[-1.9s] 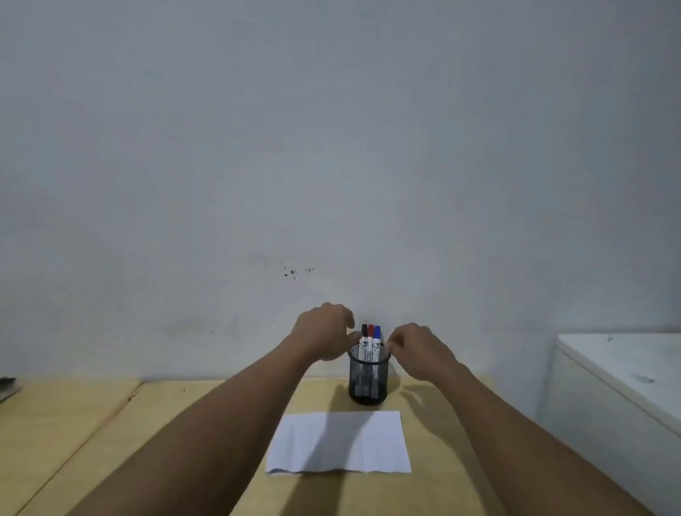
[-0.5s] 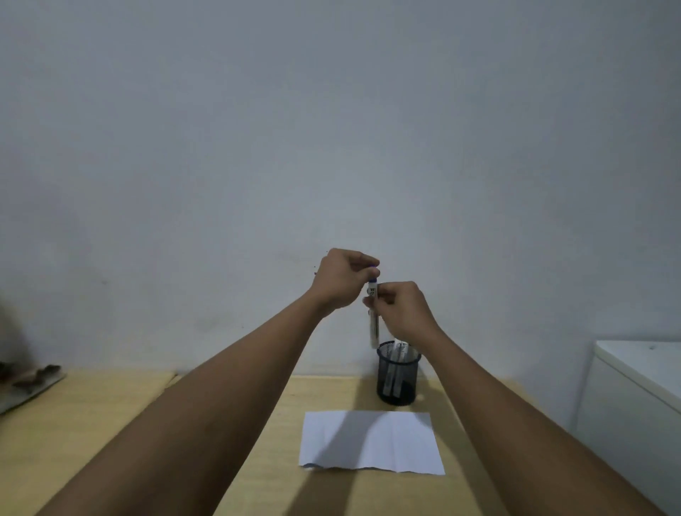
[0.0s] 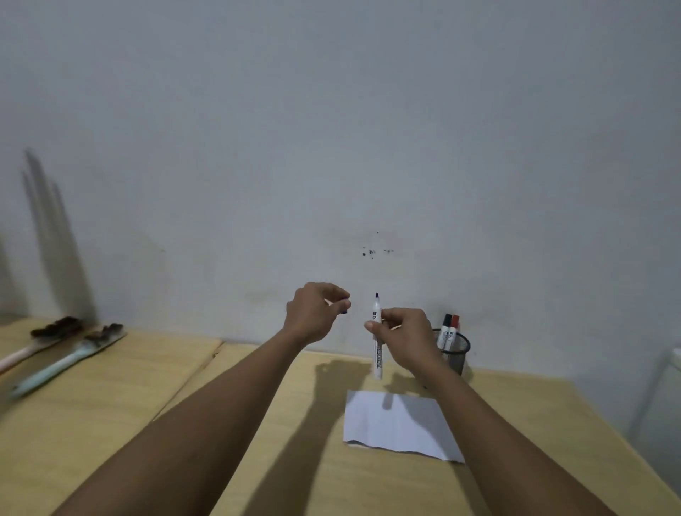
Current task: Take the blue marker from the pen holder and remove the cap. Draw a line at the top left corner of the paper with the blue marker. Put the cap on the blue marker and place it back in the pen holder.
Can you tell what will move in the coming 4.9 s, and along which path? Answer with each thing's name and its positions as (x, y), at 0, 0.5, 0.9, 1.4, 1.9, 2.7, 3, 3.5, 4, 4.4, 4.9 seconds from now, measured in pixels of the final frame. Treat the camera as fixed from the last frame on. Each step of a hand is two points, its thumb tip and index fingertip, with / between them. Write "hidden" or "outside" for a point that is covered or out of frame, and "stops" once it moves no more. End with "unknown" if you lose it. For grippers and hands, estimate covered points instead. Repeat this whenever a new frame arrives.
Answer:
blue marker: (378, 338) (377, 356) (387, 343) (382, 368) (382, 364) (385, 363) (407, 335) (447, 314) (488, 281) (478, 300) (460, 335)
blue marker cap: (345, 310) (329, 370) (329, 371) (329, 373) (329, 373) (329, 373) (329, 373) (388, 326) (448, 290) (490, 275) (467, 306)
left hand: (351, 302)/(351, 301) (333, 372)/(333, 358) (354, 401)/(348, 390) (350, 420)/(351, 403) (348, 419)/(352, 404) (350, 420)/(350, 401) (349, 375)/(329, 347) (384, 329)/(387, 324) (445, 294)/(447, 283) (467, 287)/(465, 274) (443, 314)/(452, 315)
right hand: (365, 323)/(372, 324) (383, 337)/(374, 331) (367, 350)/(368, 355) (357, 377)/(357, 380) (355, 375)/(356, 383) (360, 370)/(359, 380) (382, 337)/(376, 346) (420, 311)/(414, 319) (468, 277)/(462, 297) (477, 287)/(479, 285) (458, 318)/(469, 296)

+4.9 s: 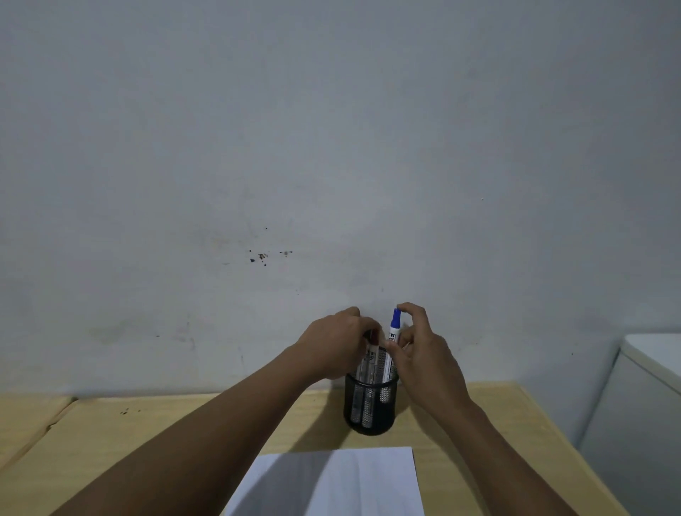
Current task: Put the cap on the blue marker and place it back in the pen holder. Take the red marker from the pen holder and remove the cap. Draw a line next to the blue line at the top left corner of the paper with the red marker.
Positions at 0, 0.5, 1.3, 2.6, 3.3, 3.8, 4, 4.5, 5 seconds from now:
blue marker: (389, 356) (375, 372) stops
blue marker cap: (396, 318) (378, 336) stops
red marker: (370, 380) (368, 380) (333, 296) (312, 399) (298, 426) stops
red marker cap: (373, 338) (346, 329) (260, 298) (221, 419) (216, 427) stops
left hand: (366, 333)/(379, 331) (378, 337)/(372, 332) (254, 280)/(260, 286) (227, 420)/(225, 398) (239, 494)/(233, 467) (231, 503)/(239, 473) stops
right hand: (384, 337)/(396, 306) (397, 328)/(390, 302) (291, 280)/(290, 281) (275, 414)/(279, 399) (261, 444)/(265, 441) (257, 449)/(261, 444) (256, 448)/(259, 444) (255, 449)/(258, 446) (255, 452)/(256, 450)

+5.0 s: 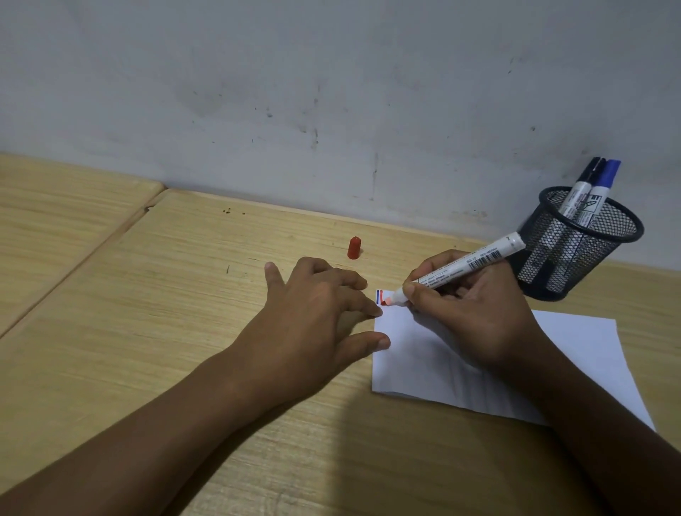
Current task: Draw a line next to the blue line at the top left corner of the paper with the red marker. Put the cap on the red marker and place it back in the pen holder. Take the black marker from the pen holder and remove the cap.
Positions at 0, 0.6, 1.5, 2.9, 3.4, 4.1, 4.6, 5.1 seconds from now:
red marker: (455, 270) (569, 221) hidden (590, 225) stops
red marker cap: (354, 248) (450, 222) hidden (613, 176) stops
black marker: (565, 216) (565, 216) (565, 216) (560, 220) outside outside (552, 174) (498, 225)
black marker cap: (593, 170) (593, 170) hidden (578, 163) outside (529, 42) (451, 142) (427, 187)
left hand: (392, 336)/(382, 304) (373, 231)/(362, 232) unknown
right hand: (406, 287)/(409, 285) (514, 215)/(520, 212) unknown

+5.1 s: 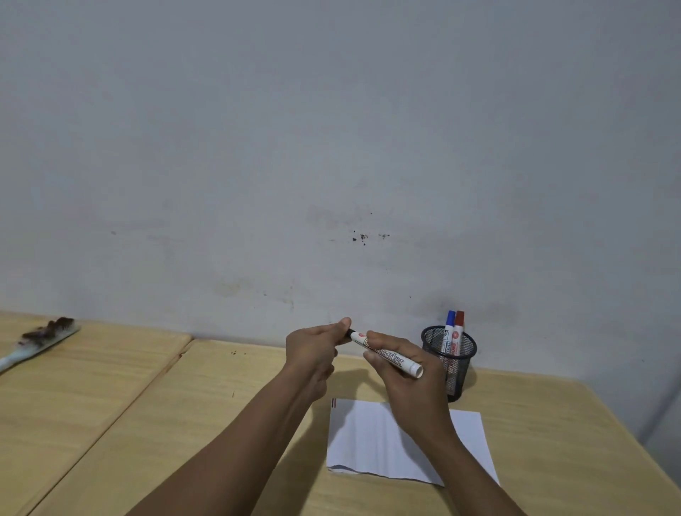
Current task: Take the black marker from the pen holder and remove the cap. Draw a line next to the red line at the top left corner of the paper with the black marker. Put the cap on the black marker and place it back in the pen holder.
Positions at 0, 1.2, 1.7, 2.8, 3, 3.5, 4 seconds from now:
black marker: (384, 353) (377, 363) (382, 377) (382, 376) (382, 377) (398, 357) (444, 345)
black marker cap: (348, 334) (316, 378) (316, 378) (316, 378) (316, 378) (316, 378) (322, 350)
left hand: (349, 317)/(350, 327) (344, 420)/(330, 390) (335, 429)/(333, 420) (335, 427)/(334, 418) (335, 427)/(334, 417) (338, 434)/(326, 405) (330, 351)/(329, 353)
right hand: (369, 354)/(366, 340) (348, 372)/(354, 365) (348, 389)/(350, 387) (347, 394)/(349, 391) (342, 398)/(348, 394) (363, 364)/(362, 361) (409, 344)/(407, 342)

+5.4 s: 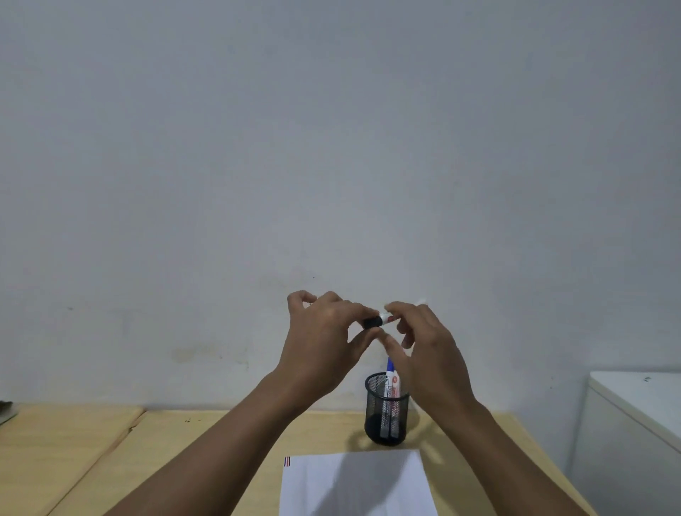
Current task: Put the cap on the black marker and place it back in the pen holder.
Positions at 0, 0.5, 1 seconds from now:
black marker: (394, 315) (408, 355) (395, 389)
black marker cap: (372, 321) (413, 322) (395, 361)
left hand: (383, 327)/(379, 315) (390, 386)/(378, 348) (388, 390)/(377, 368)
right hand: (382, 335)/(383, 311) (407, 340)/(411, 312) (394, 366)/(394, 348)

